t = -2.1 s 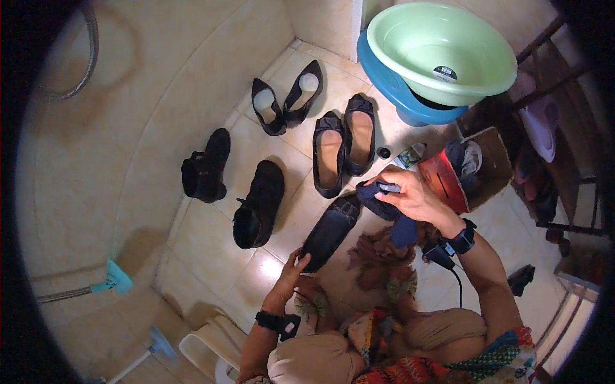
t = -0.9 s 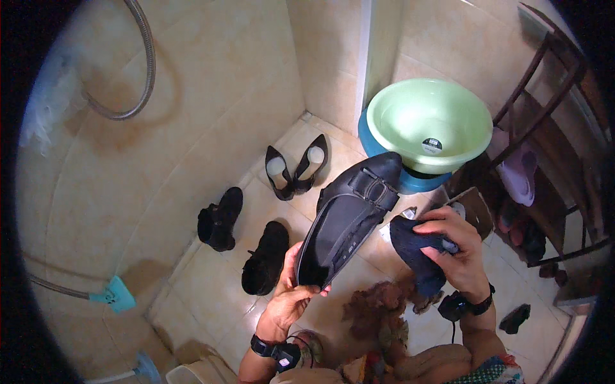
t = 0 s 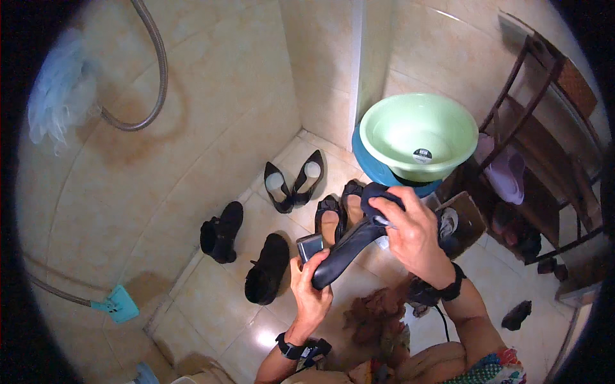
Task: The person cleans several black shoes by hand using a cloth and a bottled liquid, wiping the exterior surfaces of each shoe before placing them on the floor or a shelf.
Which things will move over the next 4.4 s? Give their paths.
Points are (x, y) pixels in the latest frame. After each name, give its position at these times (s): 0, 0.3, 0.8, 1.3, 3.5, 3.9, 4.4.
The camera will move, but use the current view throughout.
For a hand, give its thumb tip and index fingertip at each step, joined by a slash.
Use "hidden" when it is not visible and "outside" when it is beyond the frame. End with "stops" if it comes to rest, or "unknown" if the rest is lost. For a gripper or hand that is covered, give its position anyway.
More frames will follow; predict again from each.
black block-heel shoe with buckle bow: (344, 252) (335, 256) (336, 258) (353, 243) (488, 272) stops
black block-heel shoe with buckle bow: (517, 315) (517, 315) (517, 315) (517, 315) (519, 312) (512, 315) (524, 267)
navy blue cloth: (381, 202) (346, 235) (369, 230) (324, 267) (492, 339) (487, 340) (490, 331)
left hand: (325, 277)/(326, 251) (310, 270)/(308, 253) (312, 276)/(310, 257) (306, 269)/(301, 256) (428, 256)/(426, 261) (420, 251)/(414, 259) (315, 214)/(348, 237)
right hand: (386, 226)/(373, 203) (356, 265)/(345, 245) (367, 255)/(360, 239) (346, 279)/(329, 268) (497, 328)/(516, 321) (502, 327)/(504, 329) (500, 329)/(506, 321)

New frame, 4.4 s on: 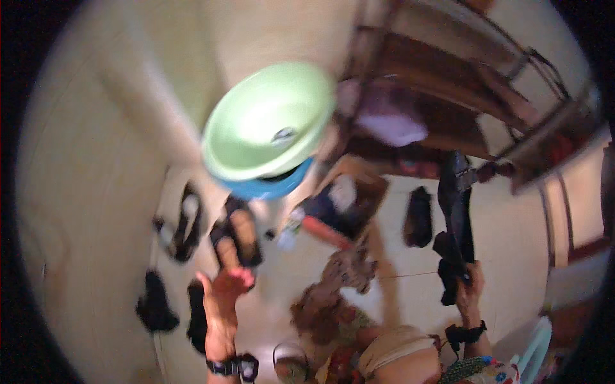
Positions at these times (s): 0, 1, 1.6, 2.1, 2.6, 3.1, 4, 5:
black block-heel shoe with buckle bow: (455, 209) (253, 325) (255, 316) (221, 322) (175, 283) (157, 308) (126, 359) (169, 358)
navy blue cloth: (449, 281) (298, 310) (290, 318) (265, 336) (242, 283) (235, 295) (170, 301) (191, 295)
left hand: (195, 269)/(239, 271) (271, 335)/(273, 341) (297, 339)/(292, 332) (252, 363)/(250, 356) (155, 321)/(170, 304) (138, 294)/(157, 294) (143, 327)/(155, 318) (225, 327)/(207, 304)
right hand: (459, 275)/(463, 266) (293, 310)/(286, 300) (286, 321)/(268, 312) (270, 333)/(258, 332) (234, 305)/(228, 300) (245, 308)/(229, 307) (195, 303)/(158, 303) (218, 298)/(173, 299)

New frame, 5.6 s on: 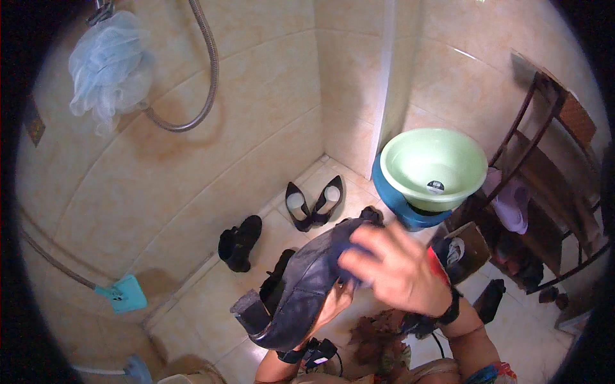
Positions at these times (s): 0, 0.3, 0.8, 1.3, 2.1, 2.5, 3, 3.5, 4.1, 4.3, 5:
black block-heel shoe with buckle bow: (306, 283) (302, 285) (302, 278) (304, 272) (310, 261) (310, 259) (313, 256) (323, 250) (328, 242) (320, 252) (331, 255)
navy blue cloth: (350, 252) (329, 272) (371, 239) (369, 240) (364, 242) (365, 245) (372, 236) (370, 244) (357, 261) (362, 271) (388, 233)
left hand: (351, 275)/(342, 247) (348, 276)/(349, 255) (358, 273)/(348, 248) (352, 277)/(350, 253) (344, 278)/(342, 262) (340, 275)/(335, 258) (339, 277)/(335, 261) (307, 243)/(329, 243) (298, 238)/(314, 246) (297, 235)/(312, 234) (307, 240)/(321, 231)
right hand: (375, 270)/(351, 257) (354, 283)/(331, 276) (384, 255)/(371, 242) (374, 261)/(364, 244) (374, 263)/(363, 241) (372, 267)/(358, 247) (372, 262)/(365, 243) (372, 265)/(365, 249) (363, 280)/(345, 266) (367, 290)/(350, 275) (382, 254)/(379, 230)

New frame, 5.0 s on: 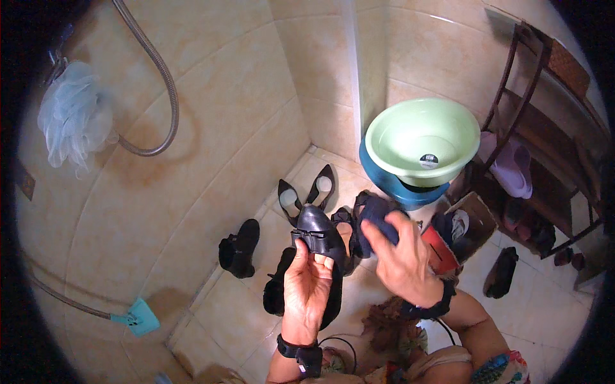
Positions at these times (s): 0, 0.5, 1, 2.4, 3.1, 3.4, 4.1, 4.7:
black block-heel shoe with buckle bow: (322, 252) (314, 244) (309, 246) (304, 251) (310, 247) (308, 248) (309, 254) (307, 254)
navy blue cloth: (378, 221) (348, 258) (346, 241) (342, 261) (341, 262) (350, 265) (360, 268) (354, 265)
left hand: (295, 240)/(309, 227) (301, 244)/(317, 234) (305, 247)/(315, 231) (302, 246)/(307, 232) (315, 248)/(316, 234) (315, 249)/(319, 235) (307, 249)/(311, 236) (299, 251)/(302, 236)
right hand: (376, 243)/(366, 220) (353, 273)/(335, 259) (354, 263)/(335, 247) (357, 278)/(337, 262) (359, 279)/(341, 258) (362, 279)/(345, 258) (368, 285)/(351, 265) (365, 279)/(349, 263)

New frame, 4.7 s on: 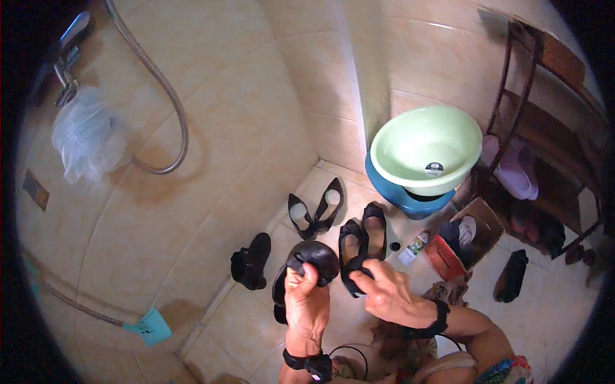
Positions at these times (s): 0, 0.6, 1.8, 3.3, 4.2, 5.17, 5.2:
black block-heel shoe with buckle bow: (311, 264) (292, 266) (339, 296) (343, 306) (328, 319) (345, 313) (345, 314)
navy blue cloth: (357, 274) (337, 248) (335, 253) (358, 248) (380, 281) (354, 289) (354, 290)
left hand: (303, 261)/(307, 247) (318, 263)/(316, 246) (345, 332)/(339, 317) (342, 366)/(345, 357) (341, 325)/(332, 312) (347, 323)/(344, 304) (348, 323)/(344, 303)
right hand: (370, 288)/(352, 272) (351, 267)/(336, 248) (353, 265)/(338, 257) (364, 268)/(354, 257) (374, 277)/(372, 268) (362, 294)/(353, 281) (360, 297)/(351, 284)

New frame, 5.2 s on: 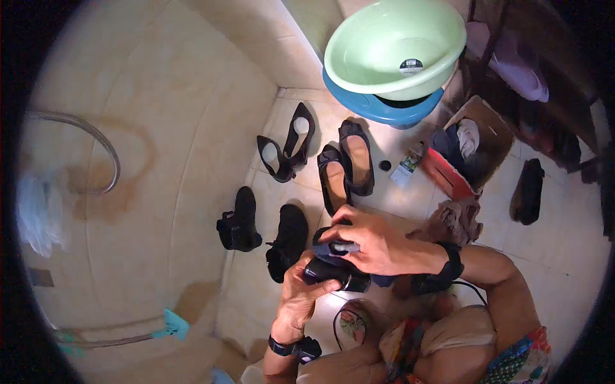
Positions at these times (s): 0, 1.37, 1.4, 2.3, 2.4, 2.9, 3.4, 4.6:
black block-heel shoe with buckle bow: (332, 273) (300, 255) (300, 254) (343, 279) (357, 273) (537, 186) (547, 205) (539, 214)
navy blue cloth: (332, 245) (321, 218) (323, 216) (411, 267) (419, 289) (534, 278) (544, 244) (517, 257)
left hand: (337, 282)/(328, 259) (282, 278)/(269, 256) (283, 279)/(269, 257) (337, 321)/(329, 298) (353, 319)/(349, 291) (516, 268)/(533, 251) (477, 209)/(486, 186) (436, 202)/(440, 186)
right hand: (343, 251)/(327, 239) (336, 235)/(326, 219) (334, 240)/(324, 226) (402, 273)/(401, 250) (411, 298)/(389, 259) (516, 292)/(531, 260) (542, 242)/(546, 232) (515, 245)/(527, 235)

